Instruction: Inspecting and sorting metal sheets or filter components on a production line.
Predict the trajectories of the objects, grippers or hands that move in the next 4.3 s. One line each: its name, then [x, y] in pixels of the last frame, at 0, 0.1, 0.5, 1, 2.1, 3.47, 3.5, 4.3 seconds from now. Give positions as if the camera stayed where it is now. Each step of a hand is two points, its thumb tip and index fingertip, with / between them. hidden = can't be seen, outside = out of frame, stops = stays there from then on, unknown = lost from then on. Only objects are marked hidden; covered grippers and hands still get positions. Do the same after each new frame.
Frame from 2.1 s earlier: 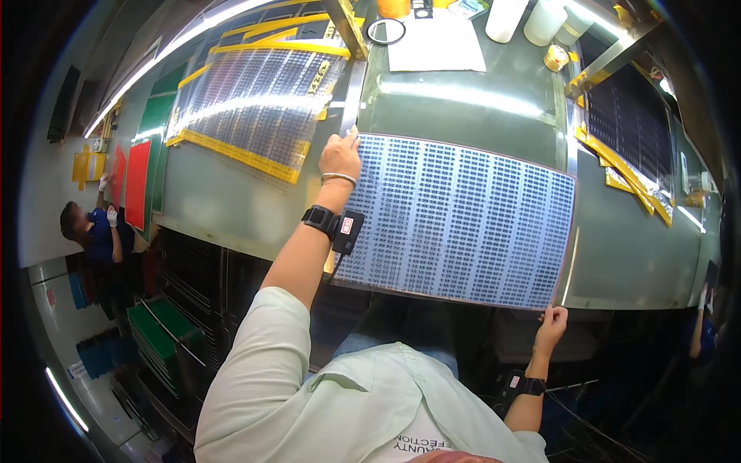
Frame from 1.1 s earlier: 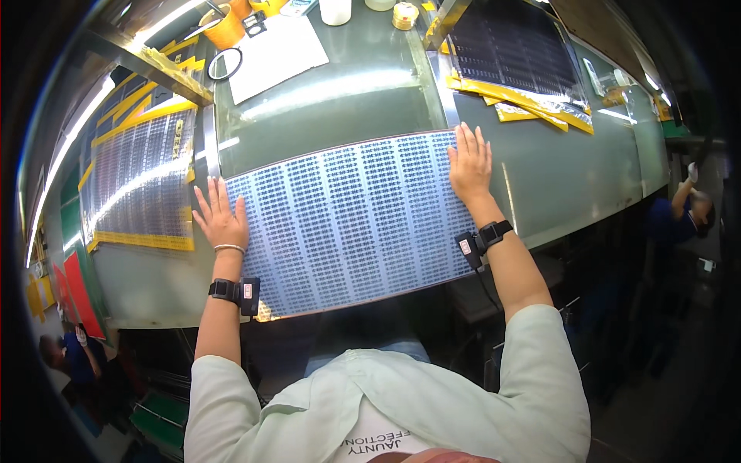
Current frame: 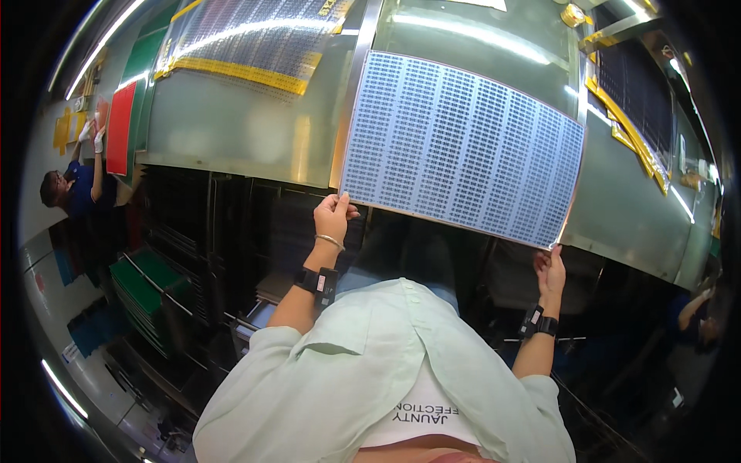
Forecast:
clear film with bold dash pattern: [465, 148] [464, 148] [465, 137] hidden [260, 45] hidden hidden hidden
clear film with fine dash pattern: hidden hidden hidden hidden hidden [170, 7] [161, 1] [72, 215]
left hand: [344, 193]/[347, 203] [344, 192]/[349, 202] [321, 175]/[343, 186] [391, 204]/[407, 205] [250, 102]/[270, 86] [299, 84]/[295, 78] [299, 85]/[295, 78] [75, 238]/[71, 211]
right hand: [555, 247]/[546, 247] [559, 249]/[571, 249] [557, 214]/[548, 192] [545, 110]/[547, 99] [315, 25]/[322, 29] outside outside unknown

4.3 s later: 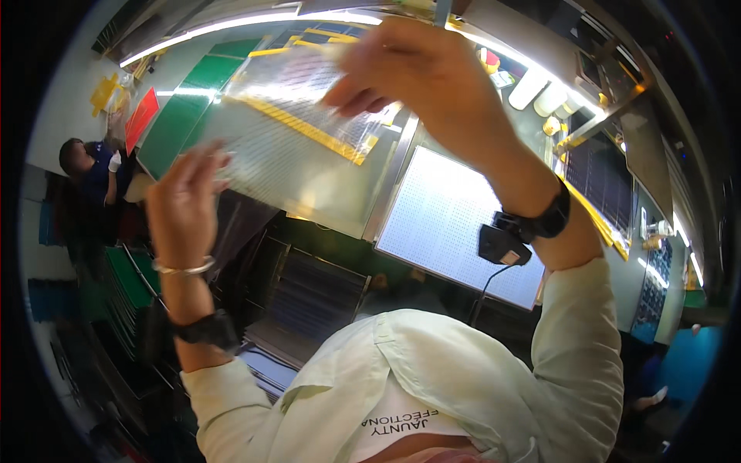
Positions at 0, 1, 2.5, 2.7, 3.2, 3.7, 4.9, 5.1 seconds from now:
large white dotted panel: [454, 226] [454, 226] [454, 226] [454, 226] [454, 226] [454, 226] [477, 238] [508, 224]
clear film with fine dash pattern: [289, 133] [501, 240] [481, 230] [484, 229] [501, 230] [505, 231] [487, 241] [518, 227]
left hand: [215, 155]/[218, 135] [400, 158]/[399, 159] [411, 162]/[422, 151] [408, 163]/[423, 153] [422, 170]/[422, 152] [422, 172]/[421, 150] [368, 247]/[369, 253] [362, 247]/[366, 253]
right hand: [351, 68]/[344, 78] [523, 315]/[520, 318] [528, 319]/[529, 324] [527, 318]/[529, 323] [543, 255]/[555, 242] [548, 237]/[560, 227] [543, 303]/[538, 289] [564, 317]/[566, 306]

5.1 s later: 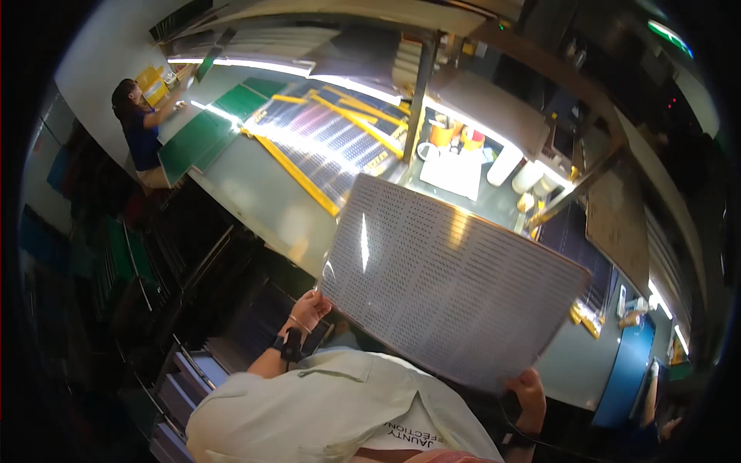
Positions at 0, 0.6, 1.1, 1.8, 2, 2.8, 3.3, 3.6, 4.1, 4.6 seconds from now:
large white dotted panel: [452, 284] [435, 14] [350, 4] [350, 4] [350, 4] hidden hidden hidden hidden hidden
clear film with fine dash pattern: [452, 284] [428, 12] [350, 4] [350, 4] [350, 4] hidden hidden hidden hidden hidden
small white panel: hidden hidden hidden [264, 178] [269, 207] [206, 264] [235, 232] [289, 222] [296, 220] [296, 220]
long mesh-patterned panel: [353, 58] [353, 58] [353, 58] [353, 58] [353, 58] [281, 96] [290, 196] [253, 187] stops
clear film with dark stripes: hidden hidden hidden [264, 178] [269, 207] [206, 264] [235, 232] [289, 222] [296, 220] [296, 220]
left hand: [317, 286]/[320, 291] [334, 222]/[341, 226] [269, 333]/[271, 335] [240, 207]/[261, 201] [259, 243]/[265, 236] [211, 307]/[216, 301] [241, 255]/[248, 252] [282, 248]/[278, 254] outside outside
right hand: [506, 382]/[510, 371] [478, 107]/[482, 99] [339, 83]/[352, 52] [342, 184]/[322, 179] [345, 200]/[325, 186] [307, 124]/[287, 115] [337, 248]/[316, 241] [362, 269]/[344, 265] [358, 303]/[357, 300] [348, 321]/[350, 317]

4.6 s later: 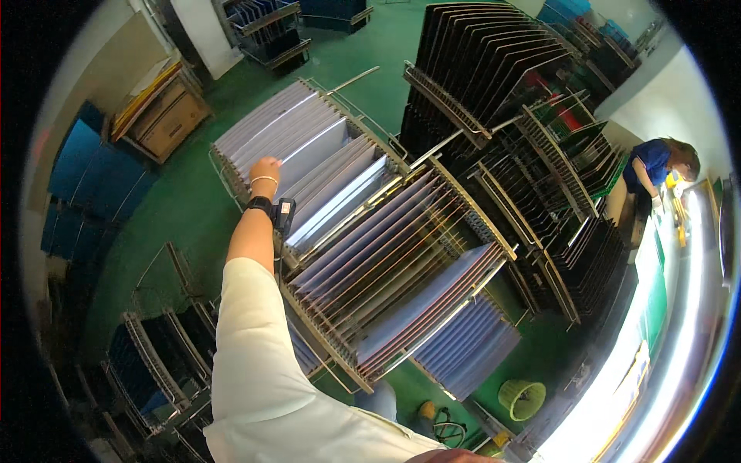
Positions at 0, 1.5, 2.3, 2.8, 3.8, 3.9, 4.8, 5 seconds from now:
small white panel: [575, 429] [575, 429] [566, 408] [567, 412] [567, 422] [560, 417] [560, 399] [570, 409]
small white panel: [310, 145] [581, 401] outside outside stops
clear film with dark stripes: [575, 429] [575, 429] [566, 407] [569, 415] [566, 421] [562, 418] outside outside
left hand: [280, 161]/[275, 165] [573, 347]/[571, 344] [552, 412]/[553, 384] [555, 406]/[545, 411] [561, 423]/[559, 423] [553, 420]/[551, 419] [553, 399]/[542, 398] [578, 403]/[571, 388]
right hand: [482, 456]/[482, 454] [566, 442]/[558, 444] outside [531, 434]/[552, 433] [539, 459]/[530, 461] [531, 455]/[536, 457] outside outside

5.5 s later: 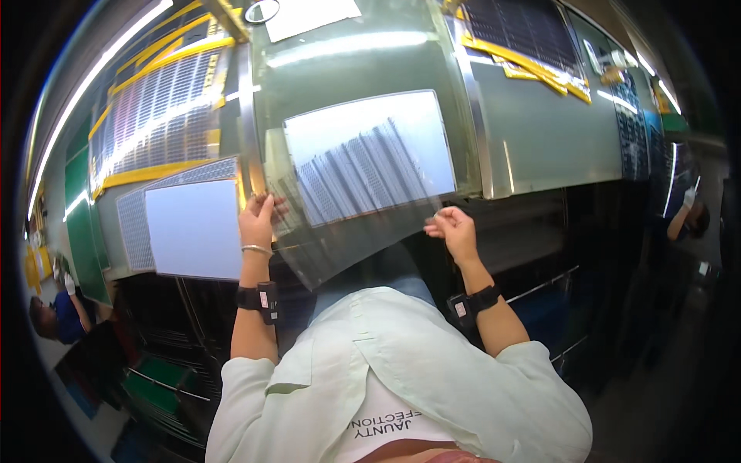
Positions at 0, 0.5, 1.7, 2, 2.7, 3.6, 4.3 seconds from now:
clear film with dark stripes: [359, 199] [384, 162] [371, 153] [370, 152] [371, 153] hidden [120, 303]
left hand: [271, 197]/[273, 194] [294, 134]/[295, 133] [295, 136]/[290, 121] [303, 144]/[287, 124] [315, 223]/[305, 237] [248, 266]/[258, 275] [180, 323]/[184, 271]
right hand: [439, 215]/[435, 215] [454, 193]/[461, 197] [457, 193]/[467, 199] [437, 159]/[442, 133] [450, 209]/[455, 175] [430, 101]/[432, 86] [214, 270]/[187, 283]

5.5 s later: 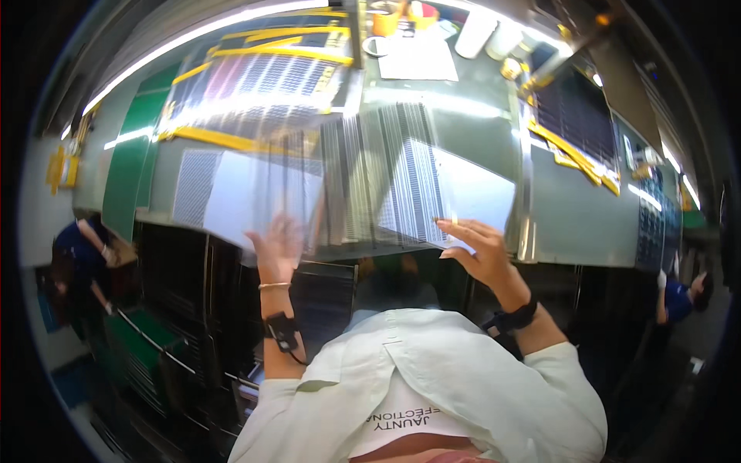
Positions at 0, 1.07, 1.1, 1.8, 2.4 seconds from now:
clear film with dark stripes: [353, 179] [447, 204] stops
left hand: [252, 229]/[278, 214] [395, 177]/[396, 178] [395, 177]/[395, 178] [400, 156]/[391, 150] [403, 151]/[405, 138]
right hand: [446, 242]/[444, 222] [489, 262]/[491, 267] stops

